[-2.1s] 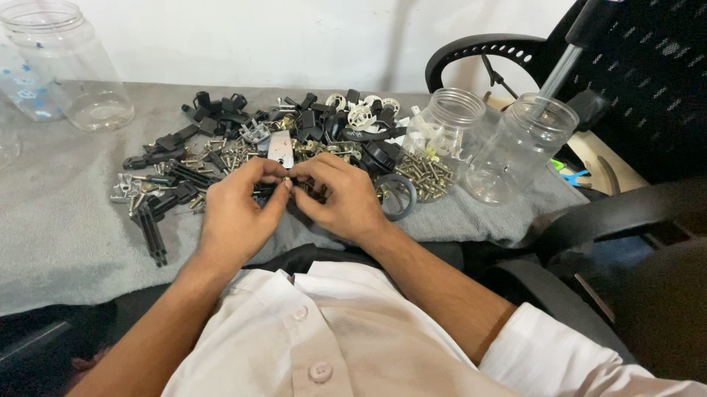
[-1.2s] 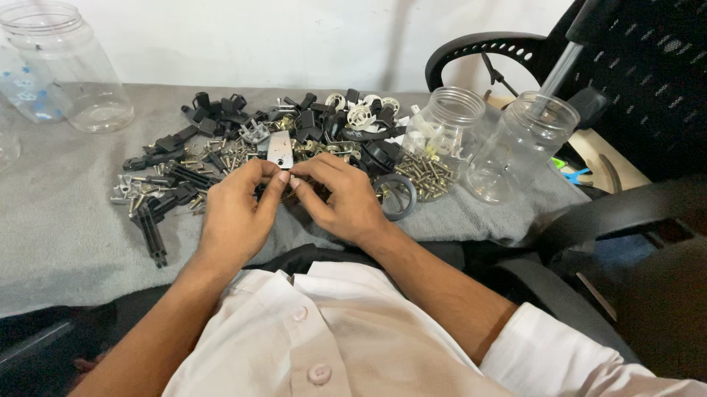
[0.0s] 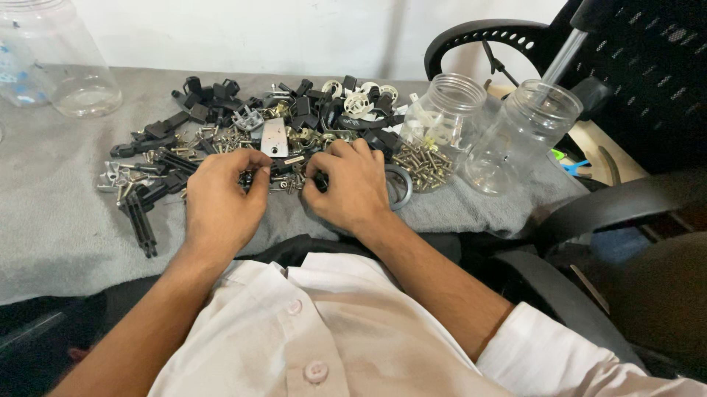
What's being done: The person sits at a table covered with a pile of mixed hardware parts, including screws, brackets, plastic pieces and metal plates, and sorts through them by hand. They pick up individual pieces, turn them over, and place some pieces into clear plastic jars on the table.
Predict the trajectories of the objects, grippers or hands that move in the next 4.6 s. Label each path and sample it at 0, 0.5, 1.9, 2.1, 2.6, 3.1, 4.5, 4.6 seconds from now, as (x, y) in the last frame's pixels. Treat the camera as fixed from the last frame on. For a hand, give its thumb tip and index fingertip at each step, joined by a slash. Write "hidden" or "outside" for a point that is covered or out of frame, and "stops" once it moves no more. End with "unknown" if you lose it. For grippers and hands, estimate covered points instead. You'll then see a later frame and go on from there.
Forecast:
dark metal screw: hidden hidden (323, 105) (401, 67) hidden hidden hidden hidden
left hand: (264, 170)/(265, 162) (272, 172)/(270, 164) (279, 177)/(278, 165) (279, 179)/(279, 167) (293, 191)/(296, 171) (293, 198)/(290, 185) (270, 165)/(262, 163) (270, 165)/(262, 163)
right hand: (311, 187)/(313, 179) (309, 174)/(311, 168) (329, 116)/(327, 101) (397, 66)/(398, 57) (420, 81)/(422, 72) (306, 168)/(306, 164) (327, 148)/(313, 145) (323, 164)/(310, 162)

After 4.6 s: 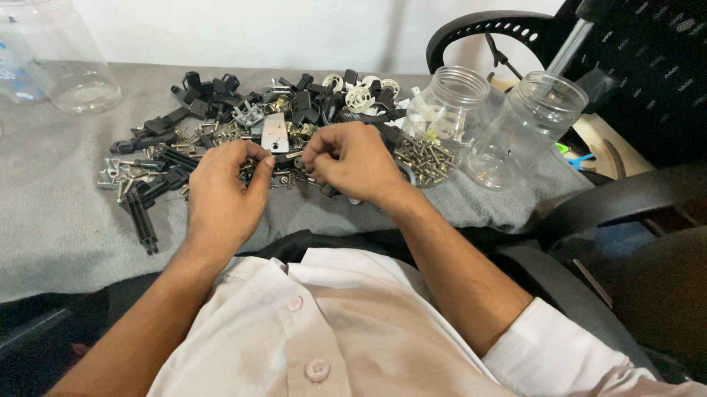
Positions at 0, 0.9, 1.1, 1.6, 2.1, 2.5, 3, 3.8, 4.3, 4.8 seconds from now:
brass-coloured screw: hidden hidden hidden hidden (285, 162) (290, 136) (457, 21) hidden hidden hidden
left hand: (270, 161)/(261, 159) (270, 164)/(263, 161) (269, 164)/(263, 162) (270, 165)/(262, 162) (274, 165)/(268, 162) (269, 158)/(266, 155) (277, 176)/(276, 163) (290, 189)/(295, 169) (286, 193)/(297, 178) (288, 189)/(289, 163)
right hand: (323, 160)/(310, 158) (317, 183)/(316, 176) (312, 176)/(314, 173) (304, 166)/(313, 167) (294, 171)/(289, 154) (293, 142)/(292, 132) (456, 23)/(458, 18) (323, 134)/(317, 125) (308, 181)/(303, 161) (307, 182)/(301, 156)

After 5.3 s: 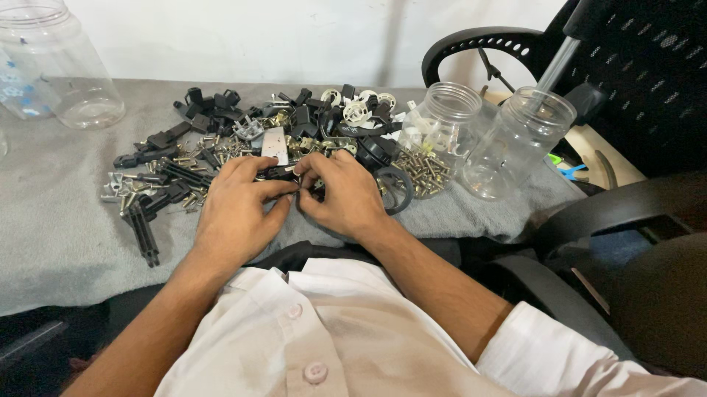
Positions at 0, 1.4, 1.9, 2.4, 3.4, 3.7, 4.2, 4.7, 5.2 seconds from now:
brass-coloured screw: hidden (291, 181) (288, 181) (377, 89) hidden hidden hidden hidden hidden
brass-coloured screw: hidden hidden hidden hidden hidden hidden hidden (295, 172) (281, 178)
left hand: (285, 202)/(294, 184) (281, 186)/(281, 180) (281, 193)/(283, 178) (280, 195)/(282, 184) (284, 198)/(284, 188) (289, 204)/(289, 185) (290, 205)/(290, 185) (292, 201)/(288, 183) (288, 198)/(281, 185)
right hand: (306, 195)/(302, 172) (294, 190)/(293, 174) (288, 195)/(293, 176) (375, 97)/(380, 88) (326, 142)/(326, 133) (301, 187)/(309, 174) (304, 185)/(306, 181) (299, 173)/(300, 168) (286, 185)/(289, 172)

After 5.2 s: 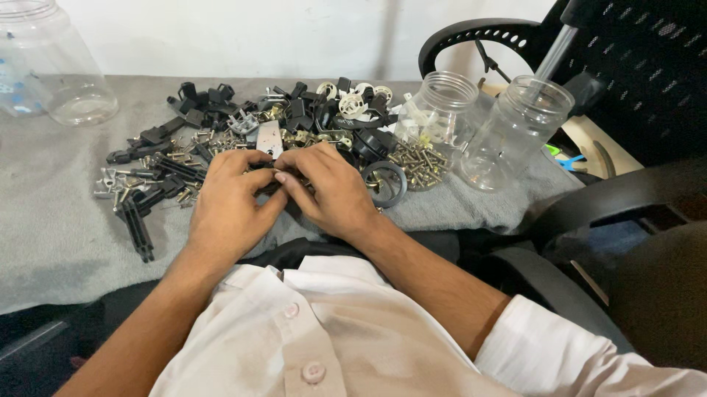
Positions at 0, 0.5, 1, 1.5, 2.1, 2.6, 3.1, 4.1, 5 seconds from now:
brass-coloured screw: (275, 171) (276, 170) (279, 166) (300, 151) (451, 70) hidden hidden hidden hidden
left hand: (283, 191)/(275, 178) (279, 185)/(277, 173) (276, 171)/(274, 168) (285, 193)/(281, 181) (274, 188)/(272, 172) (271, 186)/(272, 170) (210, 166)/(216, 155) (238, 157)/(250, 150) (239, 155)/(245, 152)
right hand: (280, 178)/(283, 164) (279, 180)/(283, 167) (285, 173)/(283, 159) (301, 155)/(306, 145) (441, 61)/(444, 60) (421, 76)/(423, 74) (267, 175)/(265, 166) (271, 185)/(269, 177) (272, 183)/(270, 175)

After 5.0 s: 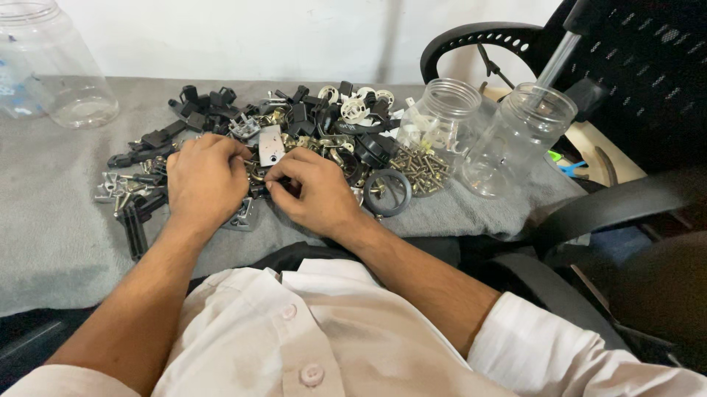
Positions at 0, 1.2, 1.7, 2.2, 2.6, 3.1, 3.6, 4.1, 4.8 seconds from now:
brass-coloured screw: hidden (270, 151) (275, 156) (329, 109) (444, 85) hidden hidden hidden hidden
left hand: (238, 160)/(244, 157) (262, 157)/(262, 149) (266, 160)/(267, 148) (234, 166)/(227, 147) (235, 170)/(229, 156) (220, 167)/(225, 160) (208, 160)/(213, 146) (232, 170)/(223, 166) (235, 174)/(226, 170)
right hand: (272, 188)/(269, 180) (274, 176)/(275, 137) (284, 164)/(284, 154) (334, 122)/(333, 111) (437, 81)/(437, 81) (433, 84)/(436, 88) (282, 162)/(287, 162) (267, 196)/(276, 195) (274, 181)/(276, 176)

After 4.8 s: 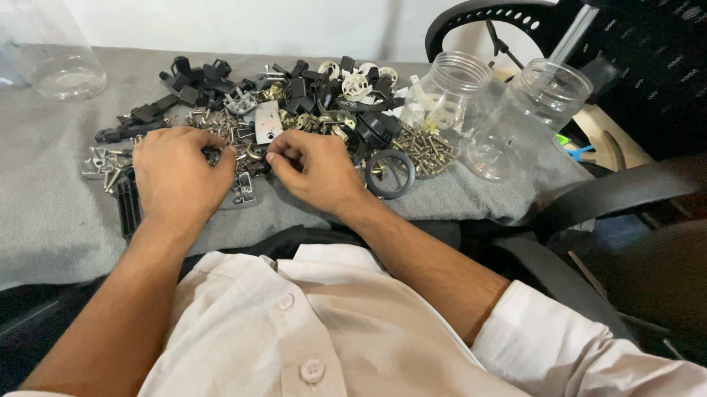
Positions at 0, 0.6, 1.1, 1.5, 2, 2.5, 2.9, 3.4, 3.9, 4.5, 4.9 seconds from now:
brass-coloured screw: hidden (226, 135) (248, 120) (265, 142) (270, 144) (290, 122) (432, 20) hidden hidden hidden hidden
left hand: (231, 152)/(221, 147) (226, 139)/(218, 137) (243, 130)/(245, 117) (259, 144)/(266, 135) (269, 156)/(267, 143) (236, 138)/(235, 126) (227, 142)/(225, 132) (216, 139)/(216, 130) (229, 150)/(227, 145) (248, 145)/(247, 138) (234, 148)/(241, 136)
right hand: (272, 159)/(274, 155) (277, 158)/(279, 154) (272, 153)/(275, 134) (273, 151)/(275, 140) (274, 150)/(277, 134) (289, 127)/(293, 115) (427, 23)/(431, 12) (454, 52)/(455, 42) (327, 93)/(323, 86) (272, 167)/(273, 145) (276, 168)/(276, 154)

